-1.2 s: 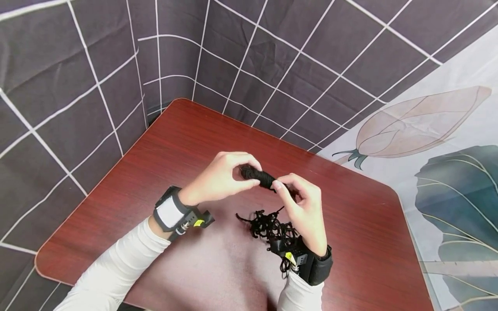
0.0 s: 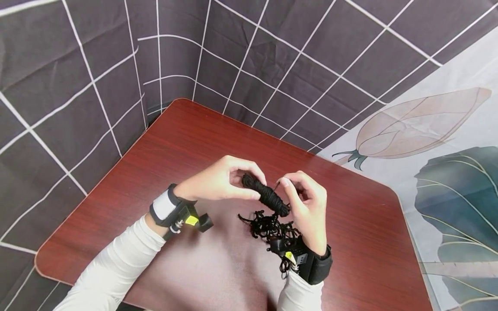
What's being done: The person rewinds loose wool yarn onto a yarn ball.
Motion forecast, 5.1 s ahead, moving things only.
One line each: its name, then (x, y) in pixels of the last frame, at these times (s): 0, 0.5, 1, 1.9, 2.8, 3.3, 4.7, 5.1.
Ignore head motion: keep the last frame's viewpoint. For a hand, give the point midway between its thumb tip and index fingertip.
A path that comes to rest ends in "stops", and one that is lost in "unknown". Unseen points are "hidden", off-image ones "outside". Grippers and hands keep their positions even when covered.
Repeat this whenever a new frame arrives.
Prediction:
black yarn ball: (265, 194) (259, 160) (264, 188) (257, 180) (256, 167) (259, 177) (258, 185) (252, 156)
left hand: (264, 191) (259, 160) (262, 185) (257, 179) (258, 166) (266, 182) (264, 186) (258, 156)
right hand: (283, 182) (266, 187) (289, 180) (282, 181) (274, 184) (273, 187) (280, 180) (263, 182)

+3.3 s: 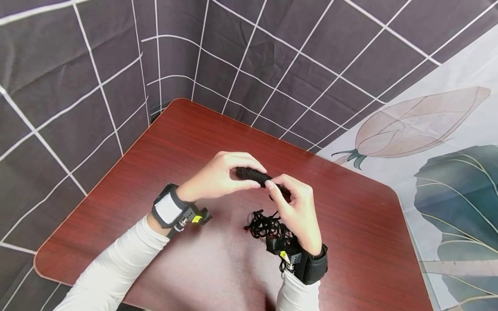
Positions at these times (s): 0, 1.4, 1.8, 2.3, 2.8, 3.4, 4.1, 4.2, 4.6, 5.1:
black yarn ball: (257, 177) (256, 185) (250, 156) (255, 185) (254, 164) (252, 177) (246, 151) (244, 149) (252, 178) (253, 170)
left hand: (265, 183) (262, 186) (256, 157) (262, 188) (259, 165) (260, 179) (251, 151) (251, 149) (260, 180) (258, 170)
right hand: (271, 188) (278, 180) (261, 182) (274, 181) (269, 181) (275, 181) (262, 188) (263, 189) (279, 184) (266, 183)

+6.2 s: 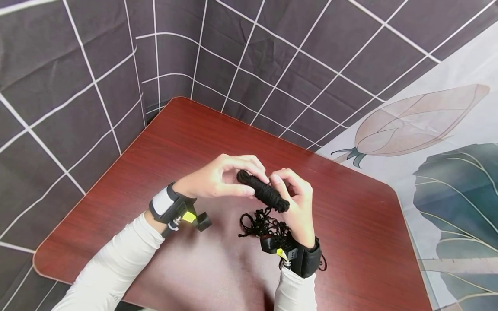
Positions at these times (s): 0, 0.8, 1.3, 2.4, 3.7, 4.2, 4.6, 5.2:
black yarn ball: (263, 191) (256, 172) (271, 190) (268, 209) (273, 194) (261, 155) (267, 198) (265, 156)
left hand: (262, 189) (261, 173) (264, 186) (263, 201) (265, 189) (258, 156) (264, 195) (258, 158)
right hand: (274, 179) (264, 184) (274, 178) (275, 184) (274, 182) (258, 185) (279, 184) (263, 182)

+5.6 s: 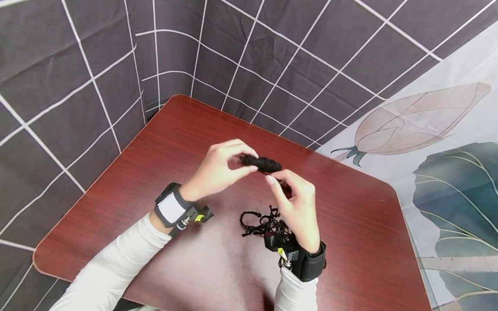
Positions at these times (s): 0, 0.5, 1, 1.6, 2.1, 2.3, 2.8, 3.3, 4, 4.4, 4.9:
black yarn ball: (261, 163) (272, 188) (262, 156) (270, 198) (260, 149) (258, 156) (266, 200) (263, 153) (269, 203) (272, 158) (266, 172)
left hand: (261, 165) (266, 185) (260, 158) (263, 193) (254, 150) (256, 156) (260, 192) (256, 155) (263, 195) (263, 164) (270, 171)
right hand: (271, 181) (276, 181) (260, 183) (274, 184) (256, 187) (263, 188) (279, 176) (254, 180) (278, 180) (275, 177) (274, 177)

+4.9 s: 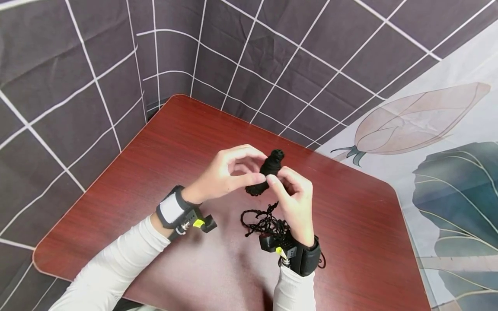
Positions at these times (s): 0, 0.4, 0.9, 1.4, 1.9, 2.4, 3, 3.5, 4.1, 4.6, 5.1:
black yarn ball: (265, 172) (256, 164) (247, 149) (254, 163) (260, 206) (242, 155) (228, 130) (251, 160) (267, 198) (259, 169) (252, 158)
loose black yarn tangle: (268, 225) (266, 225) (262, 228) (275, 229) (275, 229) (269, 226) (281, 237) (268, 228) (273, 226) (266, 225) (264, 227)
left hand: (269, 171) (262, 162) (251, 146) (262, 164) (266, 208) (249, 154) (232, 127) (258, 159) (270, 200) (263, 166) (257, 156)
right hand: (273, 177) (269, 177) (246, 187) (283, 180) (290, 167) (262, 182) (238, 216) (264, 203) (292, 172) (265, 177) (252, 190)

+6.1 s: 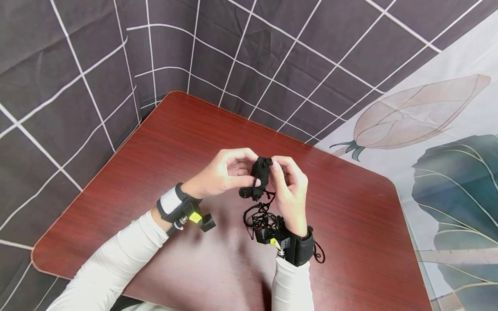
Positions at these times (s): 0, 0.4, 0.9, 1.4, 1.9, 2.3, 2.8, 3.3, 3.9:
black yarn ball: (258, 178) (246, 146) (252, 157) (258, 189) (258, 184) (259, 193) (260, 187) (244, 143) (255, 188)
left hand: (263, 175) (249, 143) (256, 156) (262, 190) (260, 183) (261, 193) (262, 186) (246, 142) (258, 187)
right hand: (274, 164) (248, 169) (254, 177) (277, 179) (271, 170) (282, 167) (280, 166) (248, 175) (273, 175)

